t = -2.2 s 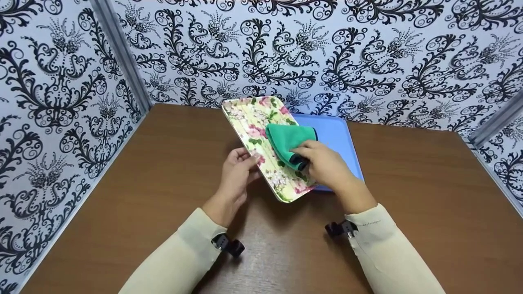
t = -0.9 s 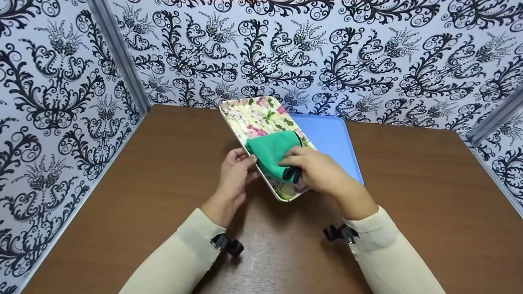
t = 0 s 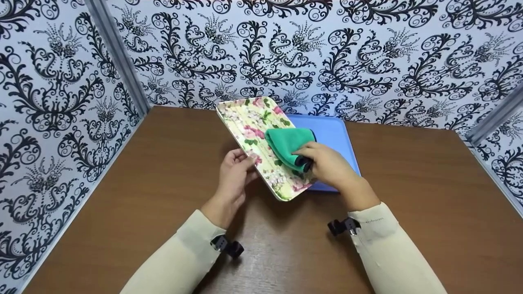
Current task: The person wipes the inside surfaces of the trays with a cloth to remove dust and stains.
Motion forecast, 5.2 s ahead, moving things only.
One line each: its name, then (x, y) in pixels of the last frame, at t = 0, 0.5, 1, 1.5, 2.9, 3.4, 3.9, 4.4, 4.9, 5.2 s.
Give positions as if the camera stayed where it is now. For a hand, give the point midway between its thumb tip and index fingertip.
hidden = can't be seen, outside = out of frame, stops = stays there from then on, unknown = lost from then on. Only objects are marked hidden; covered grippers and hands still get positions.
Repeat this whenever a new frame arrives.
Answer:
green cloth with black trim: (289, 145) (285, 151) (275, 158) (276, 162) (293, 154) (278, 161) (280, 167) (286, 168) (299, 161) (306, 156)
right hand: (304, 161) (299, 169) (286, 175) (288, 177) (305, 168) (291, 177) (294, 184) (301, 184) (312, 177) (319, 173)

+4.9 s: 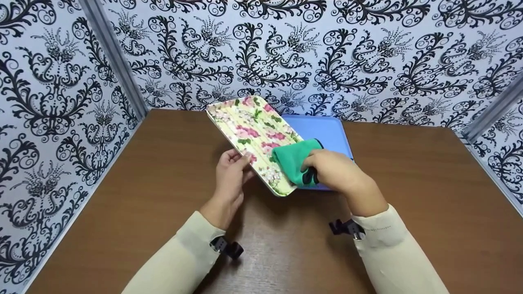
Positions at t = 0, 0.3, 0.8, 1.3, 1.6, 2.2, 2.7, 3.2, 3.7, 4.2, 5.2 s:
floral patterned tray: (262, 142) (263, 142) (261, 140) (259, 138) (255, 137) (236, 134) (231, 141) (230, 144) (225, 149) stops
green cloth with black trim: (297, 161) (303, 156) (312, 146) (321, 141) (331, 137) (369, 143) (373, 144) (375, 144) stops
left hand: (249, 154) (249, 153) (246, 151) (240, 147) (231, 142) (209, 134) (205, 138) (200, 146) (193, 153) (190, 159) (245, 120)
right hand: (310, 176) (317, 172) (327, 161) (341, 140) (353, 135) (393, 139) (397, 141) stops

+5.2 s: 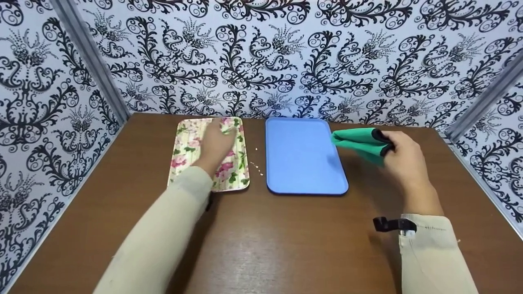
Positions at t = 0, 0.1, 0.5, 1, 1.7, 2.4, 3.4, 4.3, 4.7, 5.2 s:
blue plastic tray: (304, 155) (304, 155) (304, 155) (304, 155) (304, 156) (306, 155) (295, 151) (288, 146) stops
green cloth with black trim: (364, 144) (363, 143) (363, 143) (363, 144) (361, 144) (362, 144) (343, 139) (313, 151) (312, 152) (297, 154)
left hand: (230, 124) (242, 126) (266, 141) (268, 161) (267, 163) (275, 159) (263, 158) stops
right hand: (387, 142) (387, 142) (387, 142) (385, 143) (383, 143) (385, 143) (364, 138) (321, 166) (314, 171) (300, 176)

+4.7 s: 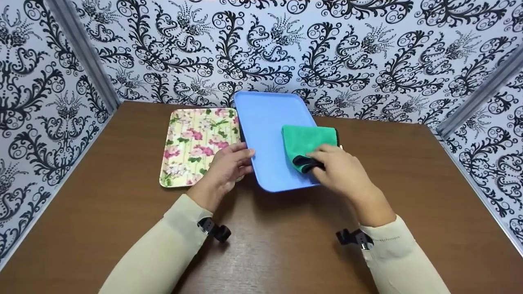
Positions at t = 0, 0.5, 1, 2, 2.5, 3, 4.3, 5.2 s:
green cloth with black trim: (308, 145) (294, 147) (279, 151) (283, 153) (298, 149) (296, 150) (277, 152) (294, 143)
right hand: (310, 164) (296, 169) (287, 171) (299, 174) (315, 166) (311, 167) (287, 170) (307, 158)

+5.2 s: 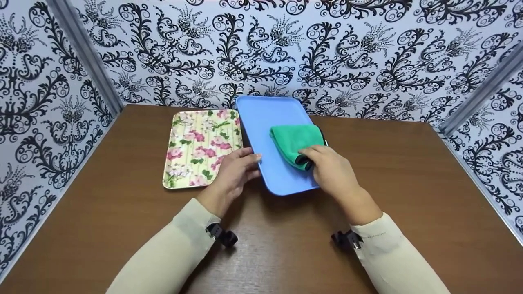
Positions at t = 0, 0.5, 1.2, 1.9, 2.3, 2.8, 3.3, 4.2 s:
green cloth with black trim: (296, 143) (295, 142) (280, 145) (281, 136) (293, 132) (293, 130) (280, 126) (271, 116)
right hand: (309, 158) (302, 159) (287, 162) (290, 150) (302, 149) (302, 144) (287, 141) (276, 131)

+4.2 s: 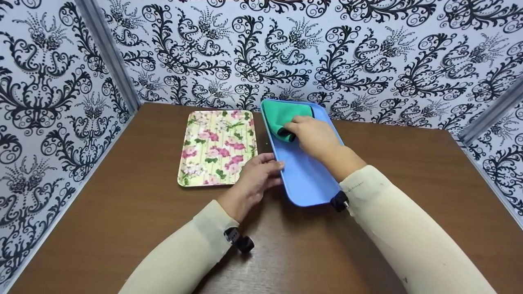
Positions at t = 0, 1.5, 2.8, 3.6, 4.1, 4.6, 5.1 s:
green cloth with black trim: (286, 118) (302, 119) (292, 127) (309, 125) (307, 126) (298, 128) (291, 131)
right hand: (291, 133) (311, 136) (303, 142) (320, 140) (317, 143) (307, 145) (300, 148)

